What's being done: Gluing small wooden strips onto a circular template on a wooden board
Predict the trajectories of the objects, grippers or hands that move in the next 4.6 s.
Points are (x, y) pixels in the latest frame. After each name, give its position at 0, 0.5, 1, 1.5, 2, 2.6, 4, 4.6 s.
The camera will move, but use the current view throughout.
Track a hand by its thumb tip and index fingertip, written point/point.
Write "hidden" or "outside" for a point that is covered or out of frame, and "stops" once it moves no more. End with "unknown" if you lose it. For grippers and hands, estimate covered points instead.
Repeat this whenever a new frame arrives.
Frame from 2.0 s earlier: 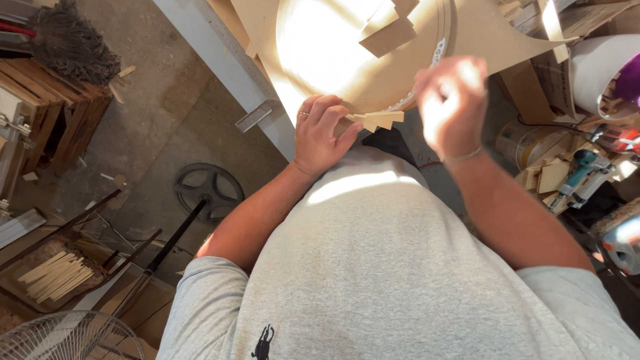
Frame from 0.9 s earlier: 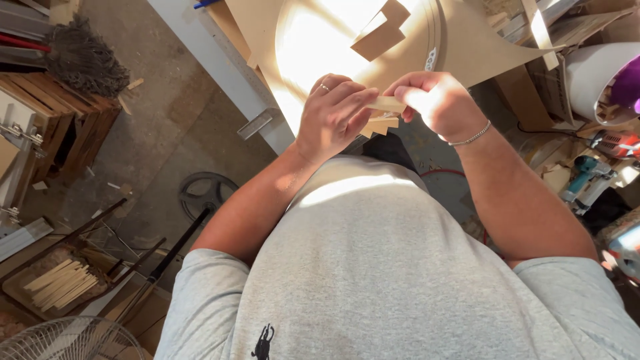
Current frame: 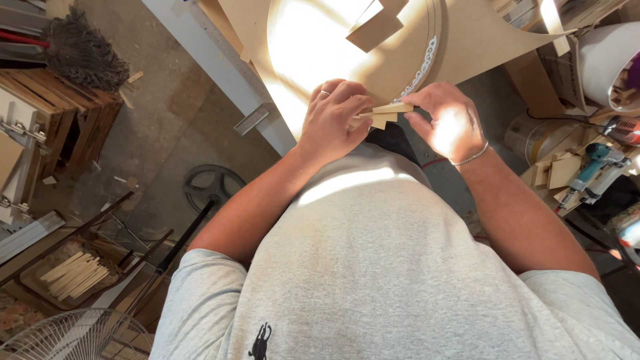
left hand: (370, 124)/(372, 106) (372, 120)/(371, 114) (372, 119)/(371, 109) (370, 129)/(367, 110) (403, 123)/(394, 80) (348, 107)/(355, 118) (370, 129)/(371, 119) (375, 121)/(371, 111)
right hand: (407, 115)/(407, 101) (406, 116)/(406, 102) (401, 114)/(401, 96) (409, 113)/(407, 100) (407, 112)/(404, 107) (413, 120)/(408, 119) (406, 113)/(402, 103) (400, 121)/(397, 99)

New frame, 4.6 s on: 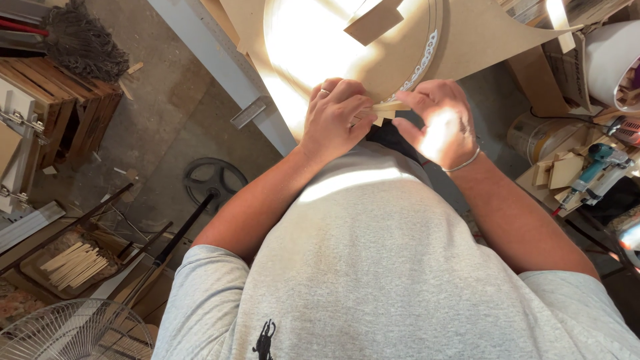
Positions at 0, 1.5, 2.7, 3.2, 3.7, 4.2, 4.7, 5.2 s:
small rectangular wooden strip: (374, 25) (374, 25) (370, 28) (387, 50) (406, 96) (406, 99) (401, 102) (396, 104)
left hand: (372, 117)/(369, 107) (360, 121)/(355, 111) (295, 136)/(300, 146) (353, 140)/(350, 129) (379, 116)/(373, 109) (382, 115)/(375, 108) (379, 120)/(374, 112) (379, 121)/(380, 116)
right hand: (398, 118)/(394, 95) (377, 123)/(380, 108) (383, 31)/(388, 19) (393, 54)/(397, 45) (423, 99)/(420, 86) (421, 99)/(418, 87) (407, 113)/(398, 97) (405, 108)/(392, 103)

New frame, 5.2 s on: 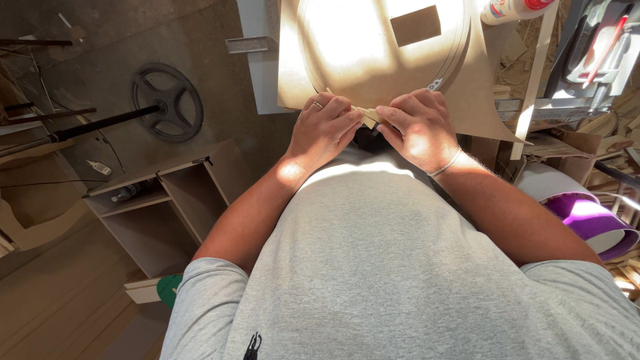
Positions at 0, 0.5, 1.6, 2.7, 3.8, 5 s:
left hand: (358, 120)/(362, 115) (358, 119)/(361, 115) (344, 120)/(336, 107) (345, 122)/(340, 115) (341, 107)/(349, 108) (337, 110)/(344, 108)
right hand: (384, 123)/(378, 111) (383, 121)/(376, 112) (371, 124)/(370, 108) (353, 113)/(350, 108) (366, 110)/(368, 114) (356, 115)/(362, 111)

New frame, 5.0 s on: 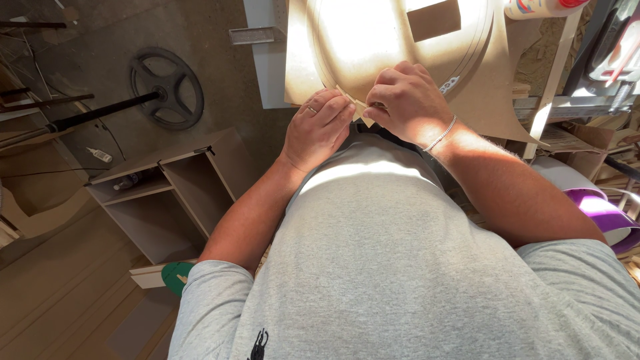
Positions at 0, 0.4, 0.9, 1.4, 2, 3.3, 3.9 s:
left hand: (345, 109)/(353, 106) (344, 108)/(353, 107) (345, 107)/(353, 107) (346, 106)/(354, 107) (345, 107)/(353, 106) (350, 111)/(355, 109) (355, 116)/(362, 120)
right hand: (365, 111)/(371, 107) (363, 112)/(370, 107) (364, 111)/(371, 107) (364, 109)/(372, 108) (365, 108)/(373, 107) (371, 102)/(373, 103) (390, 101)/(392, 102)

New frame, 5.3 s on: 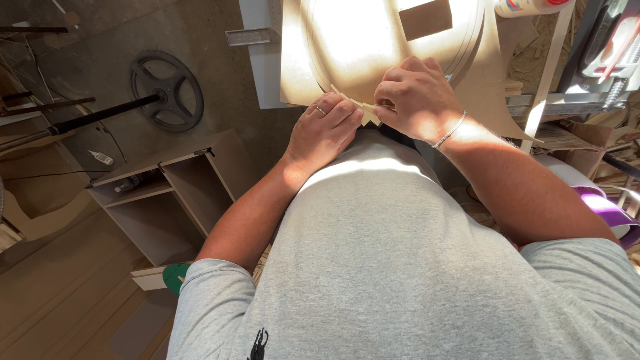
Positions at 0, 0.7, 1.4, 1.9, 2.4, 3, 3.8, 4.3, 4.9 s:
small rectangular wooden strip: (382, 109) (382, 109) (382, 109) (394, 109) stops
left hand: (350, 109)/(358, 112) (351, 109)/(358, 111) (353, 110)/(360, 112) (370, 119)/(372, 116) (371, 127)/(372, 115) (371, 128)/(372, 115) (297, 66)/(300, 62) (337, 37)/(336, 36) (364, 88)/(367, 91)
right hand: (377, 106)/(385, 108) (376, 108)/(386, 110) (379, 108)/(380, 104) (392, 112)/(392, 108) (395, 130)/(396, 103) (399, 124)/(398, 105) (457, 90)/(463, 91) (456, 139)/(457, 151) (379, 155)/(383, 152)

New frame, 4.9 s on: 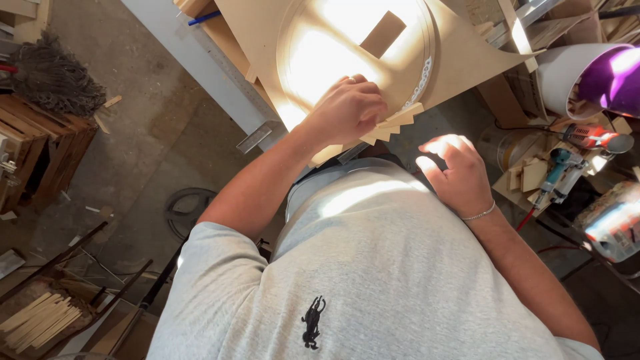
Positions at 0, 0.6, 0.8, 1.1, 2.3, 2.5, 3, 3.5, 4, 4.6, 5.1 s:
left hand: (376, 116)/(380, 116) (379, 105)/(377, 104) (371, 103)/(372, 99) (312, 85)/(302, 96) (295, 99)/(274, 81) (316, 106)/(293, 81) (319, 95)/(295, 84) stops
right hand: (424, 155)/(425, 152) (430, 150)/(432, 153) (437, 144)/(439, 150) (445, 113)/(456, 101) (467, 100)/(479, 55) (455, 105)/(457, 71) (437, 133)/(410, 108) (440, 124)/(403, 115) (444, 113)/(415, 90) (436, 118)/(417, 90) (447, 103)/(421, 68)

